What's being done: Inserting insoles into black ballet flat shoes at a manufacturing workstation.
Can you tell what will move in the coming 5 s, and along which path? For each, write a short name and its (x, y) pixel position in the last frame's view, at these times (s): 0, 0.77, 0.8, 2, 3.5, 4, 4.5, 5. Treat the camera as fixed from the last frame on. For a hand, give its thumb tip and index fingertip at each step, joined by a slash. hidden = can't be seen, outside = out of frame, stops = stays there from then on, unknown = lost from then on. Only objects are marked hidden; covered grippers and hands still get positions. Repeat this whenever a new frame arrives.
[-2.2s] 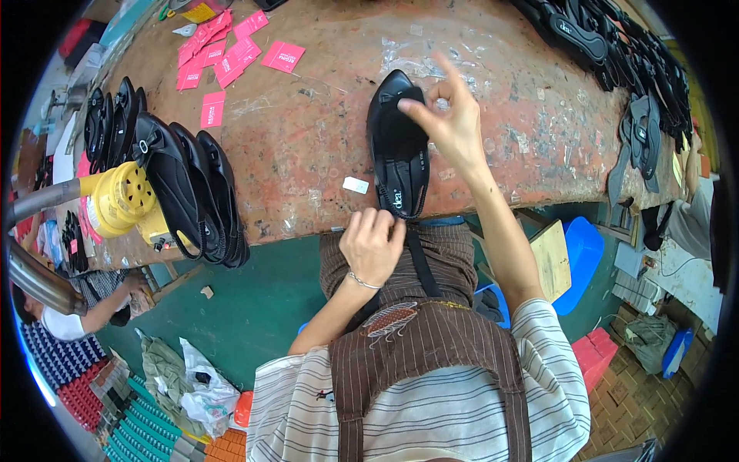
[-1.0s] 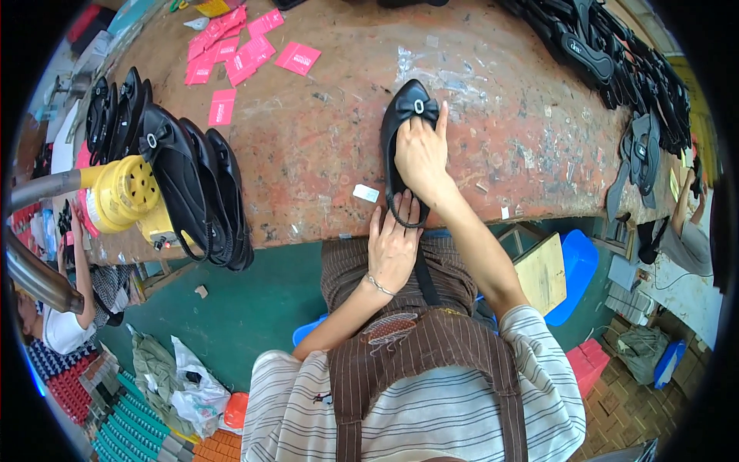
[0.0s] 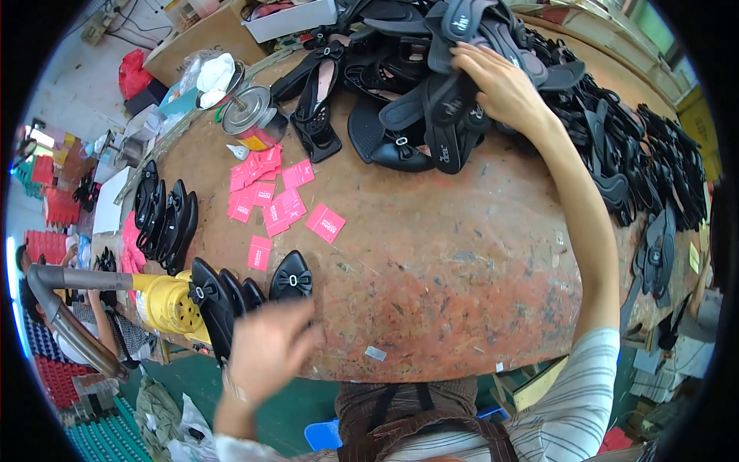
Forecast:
black ballet flat with bow: (316, 102) (389, 240) (402, 265) (416, 347) (426, 314) (427, 316) (427, 315) (424, 329)
black insole: hidden (583, 304) (581, 305) (423, 355) (415, 335) (416, 337) (416, 332) (421, 338)
bunch of black insoles: (450, 92) (478, 105) stops
left hand: (317, 331)/(309, 303) (349, 279)/(357, 267) (361, 301)/(370, 289) (366, 340)/(360, 336) (423, 382)/(427, 362) (425, 383)/(428, 370) (424, 379)/(427, 357) (399, 337)/(390, 338)
right hand: (483, 89)/(463, 63) (618, 291)/(604, 268) (614, 293)/(599, 271) (397, 360)/(384, 345) (428, 330)/(426, 300) (421, 329)/(424, 306) (423, 305)/(428, 295) (553, 267)/(569, 252)

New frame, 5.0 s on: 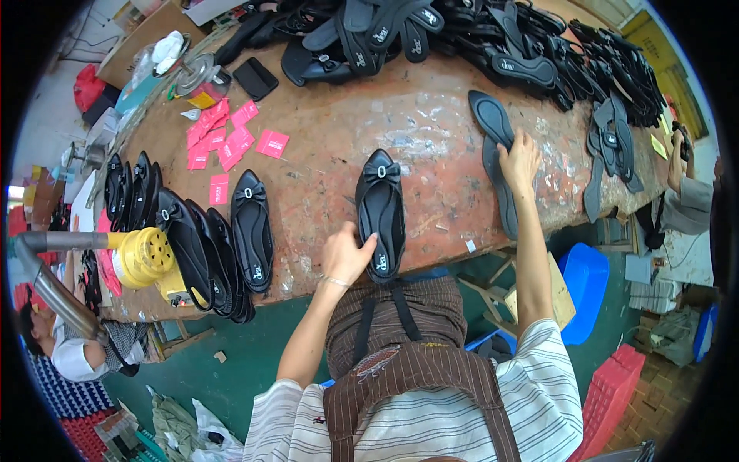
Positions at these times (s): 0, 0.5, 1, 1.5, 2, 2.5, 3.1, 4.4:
black ballet flat with bow: (380, 215) (248, 229) stops
black ballet flat with bow: (318, 66) (318, 66) (310, 64) (356, 246) (360, 243) (361, 244) (358, 223) (370, 200)
black insole: (380, 228) (249, 240) stops
black insole: (494, 127) (488, 127) (570, 140) (477, 239) (379, 242) (373, 245) (356, 229) (366, 224)
left hand: (359, 233)/(352, 238) (237, 257)/(230, 252) (337, 79)/(348, 56) (401, 250)/(382, 227) (302, 251)/(295, 237) (313, 246)/(303, 240) (323, 254)/(321, 261) (392, 278)/(390, 263)
right hand: (498, 147)/(510, 130) (501, 151)/(506, 148) (576, 149)/(581, 126) (476, 218)/(461, 216) (352, 257)/(339, 243) (340, 257)/(326, 243) (370, 210)/(367, 185) (372, 221)/(360, 193)

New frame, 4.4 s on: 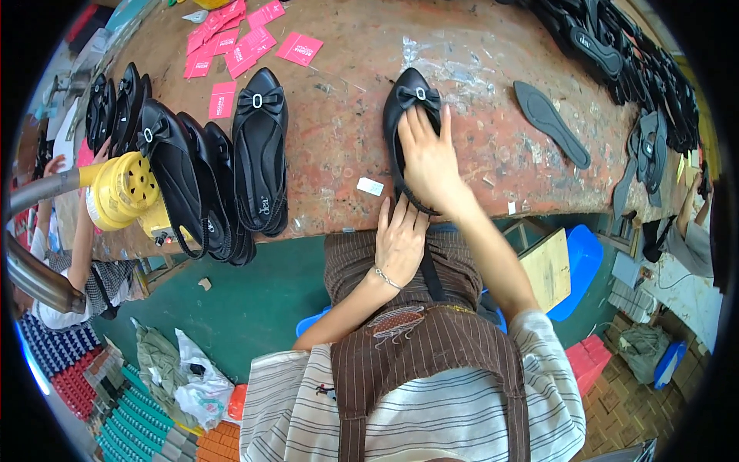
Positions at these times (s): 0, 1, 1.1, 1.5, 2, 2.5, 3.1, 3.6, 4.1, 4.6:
black ballet flat with bow: (411, 133) (255, 101) (234, 128) (237, 147) (246, 142) stops
black ballet flat with bow: hidden outside outside outside outside (393, 202) (402, 194) (405, 192) (413, 151) (402, 139)
black insole: (404, 159) (258, 124) (239, 147) (241, 165) (249, 161) stops
black insole: (551, 122) (530, 117) (533, 109) (554, 127) (554, 162) (483, 182) (413, 199) (402, 193) (412, 165) (398, 166)
left hand: (421, 225)/(421, 207) (242, 133)/(237, 127) (217, 149)/(211, 142) (217, 174)/(211, 167) outside (357, 227)/(334, 169) (341, 205)/(328, 197) (343, 190)/(338, 197) (419, 216)/(405, 211) (422, 238)/(422, 210)
right hand: (413, 158)/(403, 122) (535, 142)/(549, 120) (537, 140)/(547, 117) (567, 134)/(563, 114) (563, 153)/(544, 138) (473, 199)/(467, 166) (380, 212)/(365, 199) (405, 213)/(383, 199) (426, 129)/(426, 101) (411, 153)/(399, 128)

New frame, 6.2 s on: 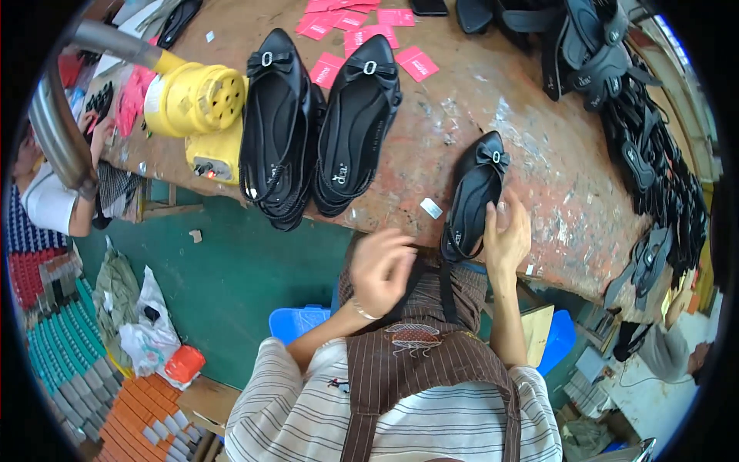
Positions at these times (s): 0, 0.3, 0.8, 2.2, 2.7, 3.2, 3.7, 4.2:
black ballet flat with bow: hidden hidden hidden (166, 255) (141, 269) (179, 242) (224, 215) (205, 221)
black ballet flat with bow: hidden hidden hidden (182, 243) (156, 259) (178, 246) (201, 234) (182, 243)
black ballet flat with bow: (358, 121) (358, 121) hidden (200, 233) (169, 240) (180, 247) (190, 254) (170, 265)
black ballet flat with bow: (475, 196) (468, 115) (383, 119) (218, 213) (184, 212) (184, 288) (169, 257) (152, 274)
black insole: (471, 210) (457, 128) (379, 137) hidden hidden (177, 275) hidden hidden
left hand: (416, 257)/(418, 243) (314, 212)/(315, 197) (334, 180)/(337, 183) (127, 254)/(134, 222) (122, 275)/(124, 242) (174, 291)/(180, 247) (150, 253)/(171, 212) (146, 254)/(163, 217)
right hand: (488, 201)/(497, 182) (464, 139)/(466, 129) (387, 174)/(395, 150) (223, 219)/(220, 211) (189, 235)/(171, 222) (197, 293)/(185, 268) (391, 163)/(372, 151) (399, 155)/(386, 145)

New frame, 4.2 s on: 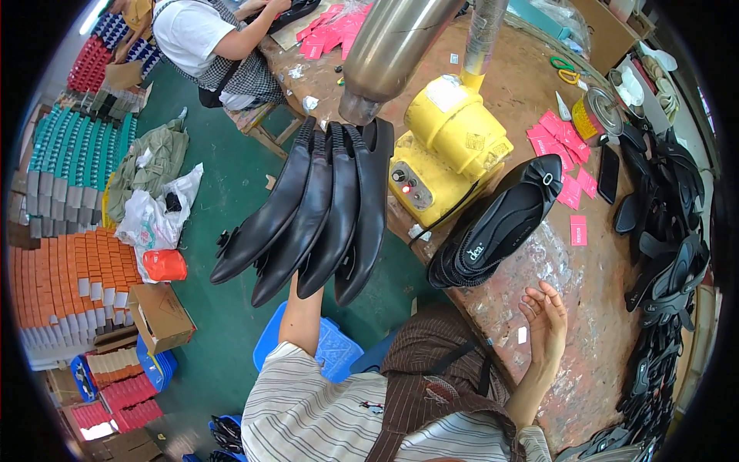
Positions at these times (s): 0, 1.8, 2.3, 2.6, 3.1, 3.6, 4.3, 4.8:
stack of black ballet flats: (494, 223) (380, 303) (383, 220) (366, 207) (355, 210) (338, 213) (356, 258) (320, 214)
left hand: (281, 193)/(321, 174) (339, 274)/(377, 260) (318, 236)/(333, 210) (299, 237)/(319, 203) (285, 243)/(308, 216) (281, 249)/(276, 204) (300, 244)/(350, 223) (285, 182)/(328, 164)
right hand: (547, 297)/(541, 283) (428, 265)/(466, 204) (409, 244)/(413, 200) (393, 230)/(394, 174) (388, 228)/(386, 169) (382, 227)/(361, 159) (496, 310)/(473, 290) (537, 302)/(533, 287)

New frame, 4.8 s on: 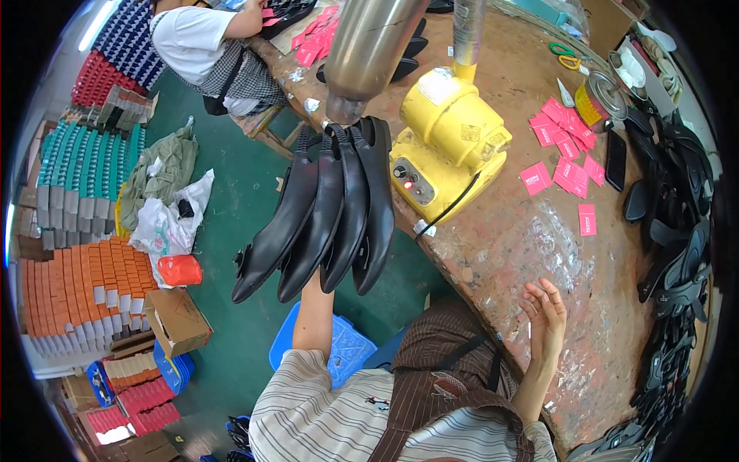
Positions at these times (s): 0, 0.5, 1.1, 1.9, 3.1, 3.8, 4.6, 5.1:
stack of black ballet flats: (326, 214) (394, 290) (490, 18) (471, 56) stops
bunch of black insoles: (676, 271) (676, 271) (676, 271) (676, 271) (676, 271) (676, 271) (674, 282) (619, 379)
black insole: hidden hidden hidden hidden (635, 440) (627, 412) stops
left hand: (288, 184)/(330, 164) (361, 167)/(397, 160) (494, 24)/(464, 31) (412, 299)/(406, 300) (455, 314)/(446, 304) (630, 219)/(627, 198) (658, 227)/(670, 193) (651, 243)/(653, 225)
right hand: (545, 295)/(541, 279) (551, 301)/(547, 287) (570, 369)/(573, 359) (488, 379)/(482, 374) (628, 389)/(625, 373) (623, 417)/(622, 420) (679, 293)/(679, 287) (615, 395)/(619, 412)

